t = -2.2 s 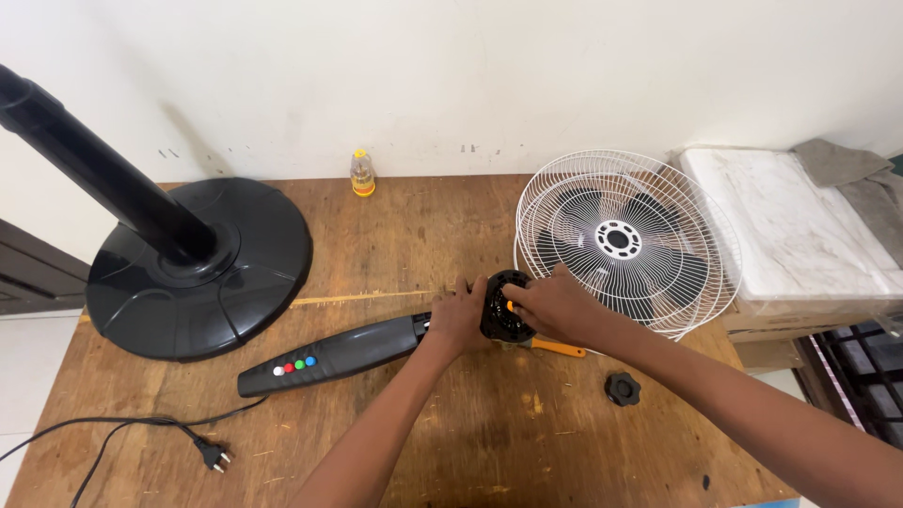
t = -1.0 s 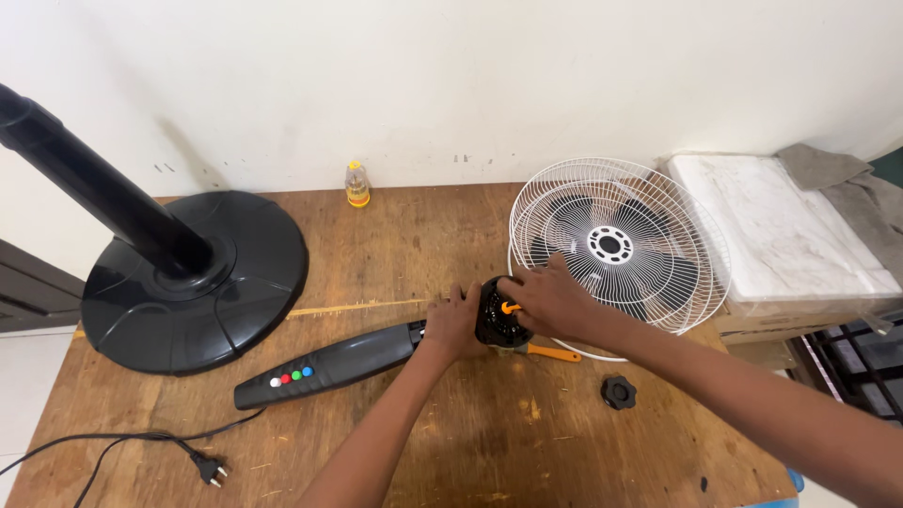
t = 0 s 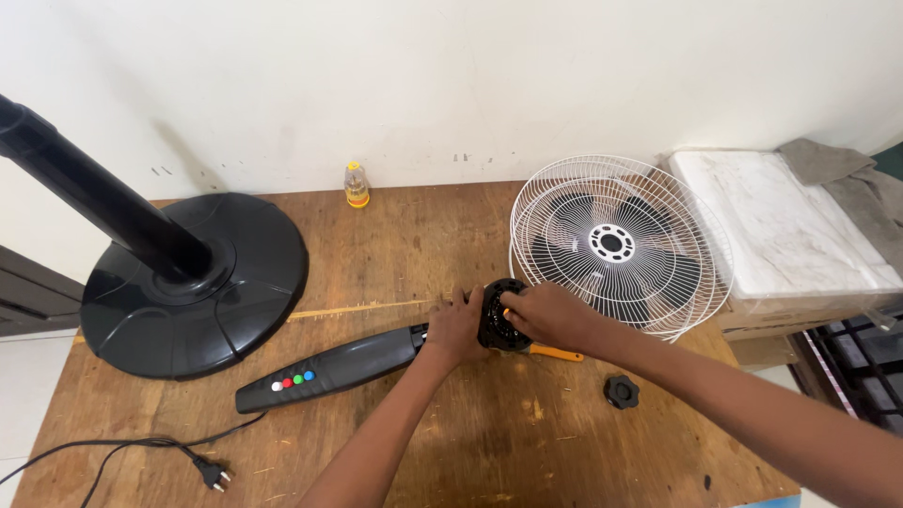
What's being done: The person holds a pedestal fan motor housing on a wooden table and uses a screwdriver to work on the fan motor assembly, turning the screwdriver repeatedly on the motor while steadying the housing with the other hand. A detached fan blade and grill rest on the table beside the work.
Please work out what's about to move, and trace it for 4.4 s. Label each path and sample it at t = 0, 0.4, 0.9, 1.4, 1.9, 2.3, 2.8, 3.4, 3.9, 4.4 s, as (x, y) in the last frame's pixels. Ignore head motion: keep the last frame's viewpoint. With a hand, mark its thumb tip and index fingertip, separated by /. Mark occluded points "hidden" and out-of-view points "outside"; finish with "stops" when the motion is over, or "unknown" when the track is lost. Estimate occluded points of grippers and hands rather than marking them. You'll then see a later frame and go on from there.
right hand: (510, 319)/(518, 311) (532, 320)/(516, 299) (513, 315)/(525, 308) (520, 317)/(523, 309) (526, 316)/(506, 304) (509, 313)/(520, 304) (519, 315)/(527, 307) (516, 316)/(517, 303) (532, 325)/(514, 306) (520, 320)/(510, 290)

